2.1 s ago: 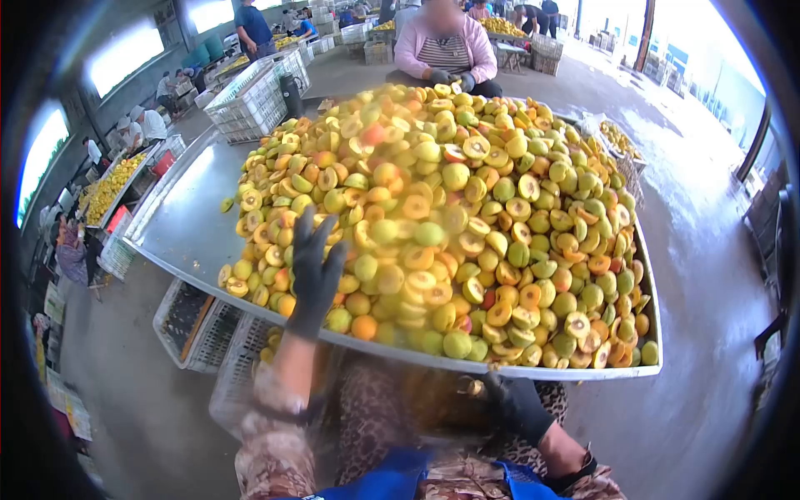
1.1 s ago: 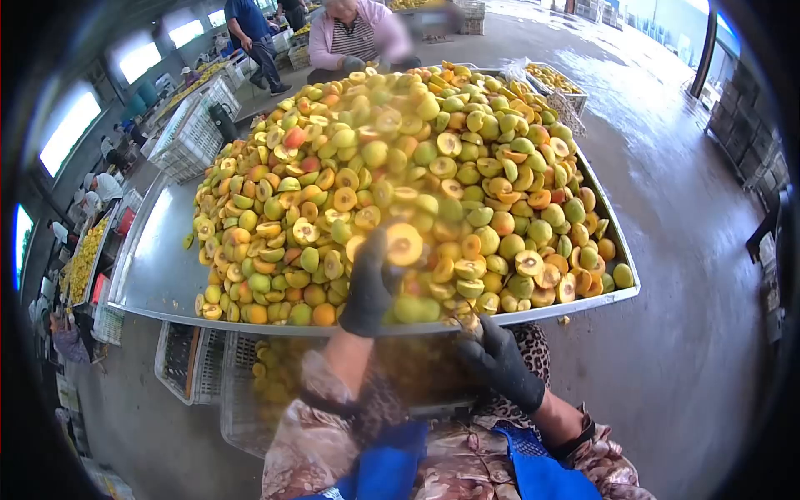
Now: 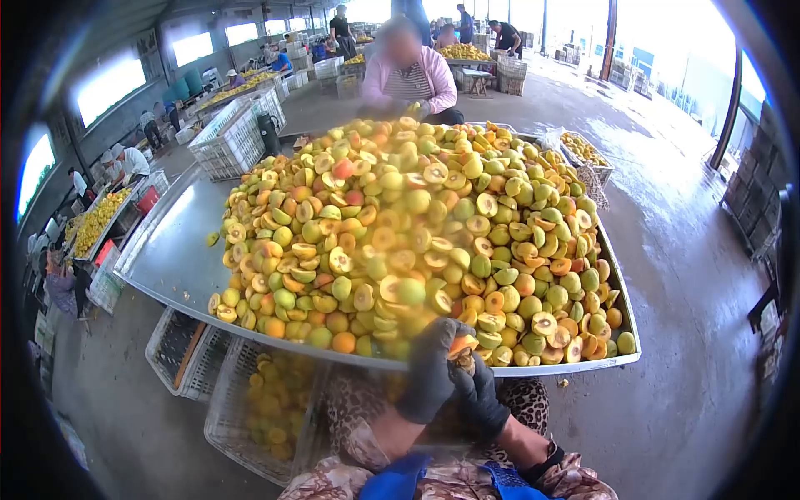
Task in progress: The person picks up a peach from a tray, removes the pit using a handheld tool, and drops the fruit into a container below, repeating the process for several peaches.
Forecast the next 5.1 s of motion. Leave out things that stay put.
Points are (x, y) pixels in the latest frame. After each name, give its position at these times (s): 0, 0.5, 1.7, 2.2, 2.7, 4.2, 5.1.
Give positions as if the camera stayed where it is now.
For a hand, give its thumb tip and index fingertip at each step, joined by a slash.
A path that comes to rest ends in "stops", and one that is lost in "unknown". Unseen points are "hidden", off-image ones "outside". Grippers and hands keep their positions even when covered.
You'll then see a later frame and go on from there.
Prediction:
handheld pitting tool: (465, 361) (455, 363) (447, 383) (461, 376) (468, 394) (463, 424) (470, 420)
orange-red peach half: (461, 345) (451, 343) hidden hidden (460, 377) (477, 411) hidden
left hand: (449, 325)/(467, 336) (432, 327)/(453, 330) (444, 373)/(450, 360) (441, 363)/(463, 360) (431, 351)/(469, 359) (477, 389)/(480, 395) (427, 292)/(429, 280)
right hand: (453, 371)/(449, 366) (444, 368)/(431, 371) (453, 394)/(459, 379) (463, 386)/(474, 377) (461, 406)/(466, 382) (450, 433)/(434, 421) (458, 434)/(457, 426)

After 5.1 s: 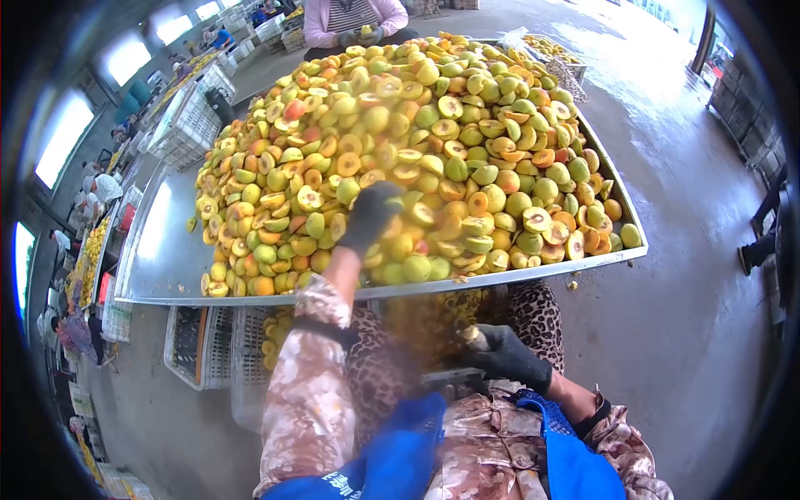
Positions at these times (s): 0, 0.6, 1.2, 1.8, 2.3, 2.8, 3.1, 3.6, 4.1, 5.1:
handheld pitting tool: (472, 337) (465, 300) (460, 311) (465, 327) (464, 351) (456, 326) (433, 292) (447, 293) (467, 328) (471, 341)
yellow-green peach half: (392, 201) (428, 251) (450, 287) (454, 319) hidden hidden hidden hidden hidden hidden
orange-yellow peach half: hidden hidden hidden hidden hidden (384, 205) (410, 260) (426, 277) (460, 309) (484, 324)
left hand: (400, 206)/(401, 193) (402, 245)/(421, 227) (432, 275)/(440, 272) (447, 279)/(460, 302) (300, 272)/(303, 270) (386, 215)/(379, 202) (391, 254)/(403, 234) (403, 267)/(427, 250) (448, 285)/(466, 291) (476, 306)/(481, 313)
right hand: (462, 356)/(461, 346) (453, 318)/(450, 301) (444, 321)/(439, 320) (453, 349)/(440, 332) (463, 361)/(464, 353) (451, 343)/(456, 335) (419, 307)/(426, 303) (419, 307)/(425, 301) (445, 333)/(444, 340) (456, 352)/(456, 358)

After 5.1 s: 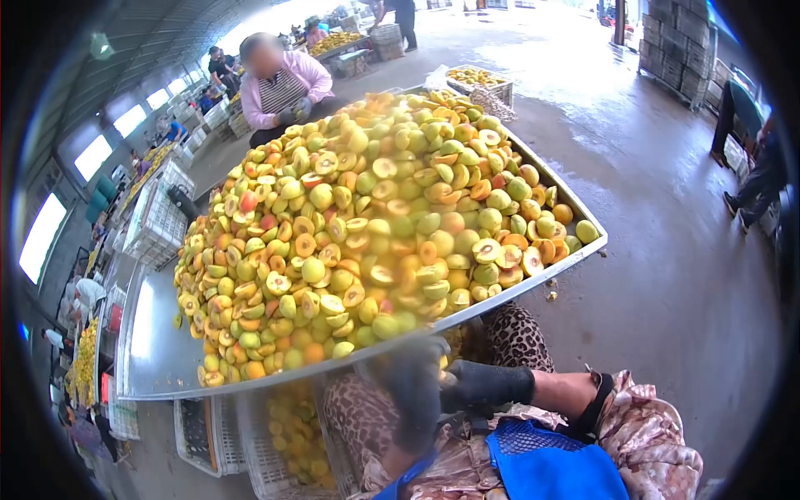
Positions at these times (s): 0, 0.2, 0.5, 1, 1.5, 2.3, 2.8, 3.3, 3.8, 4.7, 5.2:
handheld pitting tool: (446, 379) (448, 385) (424, 405) (440, 373) (415, 367) (434, 410) (435, 388) (435, 381) (453, 345) (462, 381) (449, 370)
orange-yellow peach half: (442, 361) (436, 376) (389, 385) hidden hidden hidden hidden hidden hidden hidden hidden
yellow peach half: hidden hidden hidden hidden (390, 355) (392, 389) hidden hidden hidden hidden hidden
yellow peach half: hidden hidden hidden hidden hidden hidden hidden (357, 289) (437, 330) (467, 367) hidden
left hand: (429, 348)/(438, 352) (432, 356)/(441, 363) (350, 364)/(385, 378) (344, 339)/(338, 330) (368, 358)/(384, 334) (340, 366)/(379, 386) (363, 294)/(342, 290) (360, 293)/(350, 285) (411, 319)/(430, 304) (451, 345)/(470, 352) (280, 346)/(302, 341)
right hand: (434, 392)/(437, 397) (436, 399)/(432, 400) (422, 422)/(412, 413) (434, 391)/(436, 388) (395, 382)/(392, 374) (446, 440)/(431, 434) (439, 398)/(443, 386) (431, 391)/(428, 381) (437, 357)/(438, 360) (447, 403)/(438, 389) (454, 381)/(460, 379)

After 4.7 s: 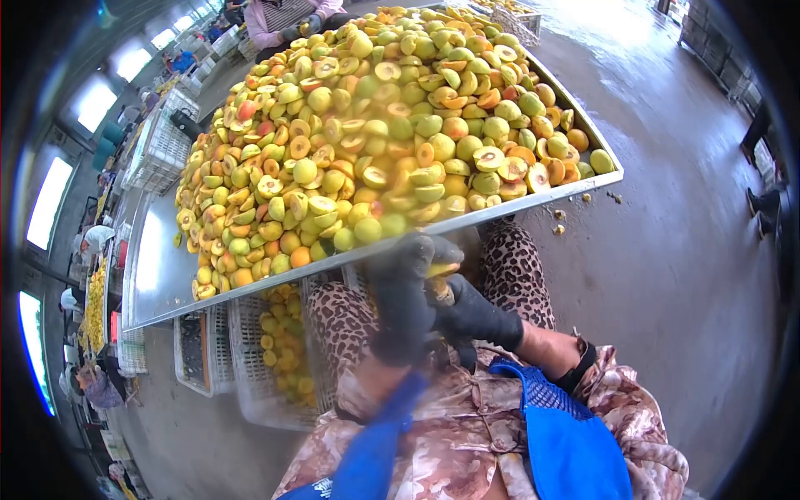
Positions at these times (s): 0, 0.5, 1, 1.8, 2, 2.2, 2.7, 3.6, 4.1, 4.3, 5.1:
handheld pitting tool: (441, 291) (433, 281) (463, 309) (533, 238) (515, 208) (521, 218) (480, 254) (468, 214) (450, 264) (446, 264) (420, 304)
yellow-green peach half: hidden hidden hidden (491, 240) (486, 213) (461, 206) (442, 221) (406, 237) (423, 247) (420, 246) (450, 297)
left hand: (423, 238)/(448, 253) (250, 239)/(275, 236) (451, 192)/(430, 170) (484, 244)/(485, 220) (477, 224)/(474, 196) (453, 216)/(456, 190) (417, 213)/(437, 195) (410, 248)/(406, 220) (391, 234)/(423, 223) (390, 234)/(424, 223) (423, 260)/(448, 268)
right hand: (422, 315)/(413, 298) (437, 293)/(445, 294) (473, 313)/(478, 308) (513, 245)/(503, 237) (490, 224)/(486, 214) (487, 232)/(485, 230) (458, 262)/(455, 258) (460, 236)/(463, 226) (431, 281)/(426, 270) (425, 282)/(422, 270) (405, 317)/(403, 311)

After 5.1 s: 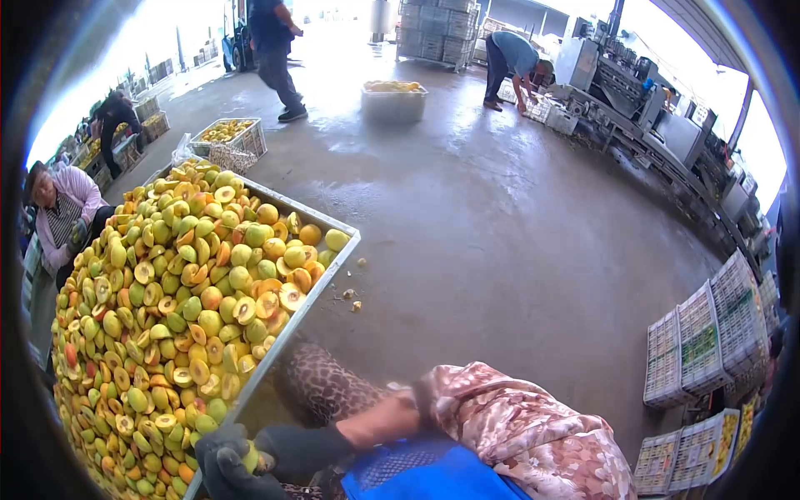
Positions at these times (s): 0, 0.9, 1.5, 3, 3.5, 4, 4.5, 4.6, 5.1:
handheld pitting tool: (264, 461) (293, 451) (239, 420) (281, 486) (272, 436) (265, 391) (235, 381) (251, 404) (262, 422)
yellow peach half: hidden hidden (195, 417) (171, 496) hidden hidden hidden hidden hidden
left hand: (211, 446)/(234, 439) (138, 399)/(129, 396) (170, 418)/(176, 397) (138, 497)/(156, 489) (178, 409)/(169, 414) (174, 406)/(169, 405) (203, 421)/(216, 394) (193, 417)/(208, 390) (211, 420)/(224, 400)
right hand: (262, 477)/(259, 473) (301, 450)/(301, 445) (238, 436)/(242, 433) (289, 466)/(288, 462) (282, 450)/(273, 440) (256, 414)/(259, 415) (229, 407)/(233, 389) (249, 423)/(249, 409) (257, 440)/(246, 424)

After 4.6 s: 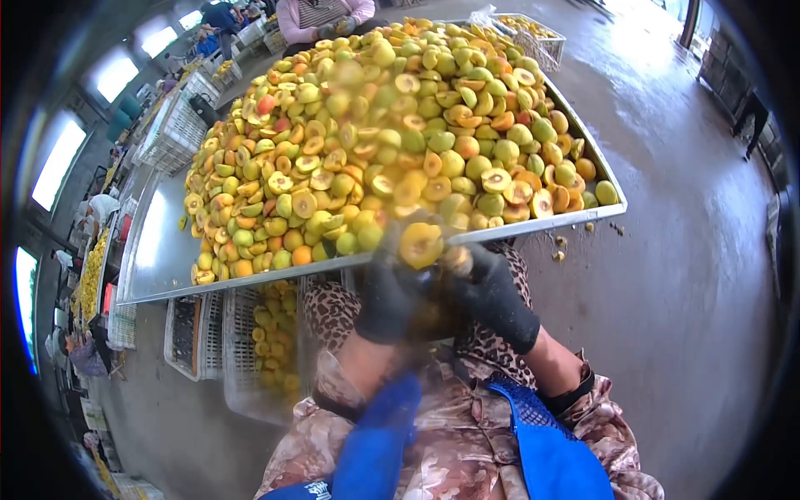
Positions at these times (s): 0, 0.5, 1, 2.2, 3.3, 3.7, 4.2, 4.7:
handheld pitting tool: (456, 260) (452, 282) (450, 285) (441, 279) (434, 305) (421, 303) (418, 319) (430, 300)
yellow-green peach half: (421, 245) (442, 264) (445, 268) (421, 257) (423, 288) (439, 305) (445, 324) (417, 300)
left hand: (392, 226)/(429, 216) (426, 245)/(448, 238) (413, 237)/(449, 253) (409, 249)/(431, 236) (412, 261)/(428, 276) (433, 294)/(443, 292) (439, 293)/(458, 300) (309, 226)/(319, 211)
right hand: (439, 272)/(449, 262) (431, 292)/(433, 271) (432, 292)/(428, 274) (417, 289)/(419, 289) (420, 335)/(407, 320) (402, 331)/(393, 313) (417, 348)/(409, 328) (416, 319)/(426, 314)

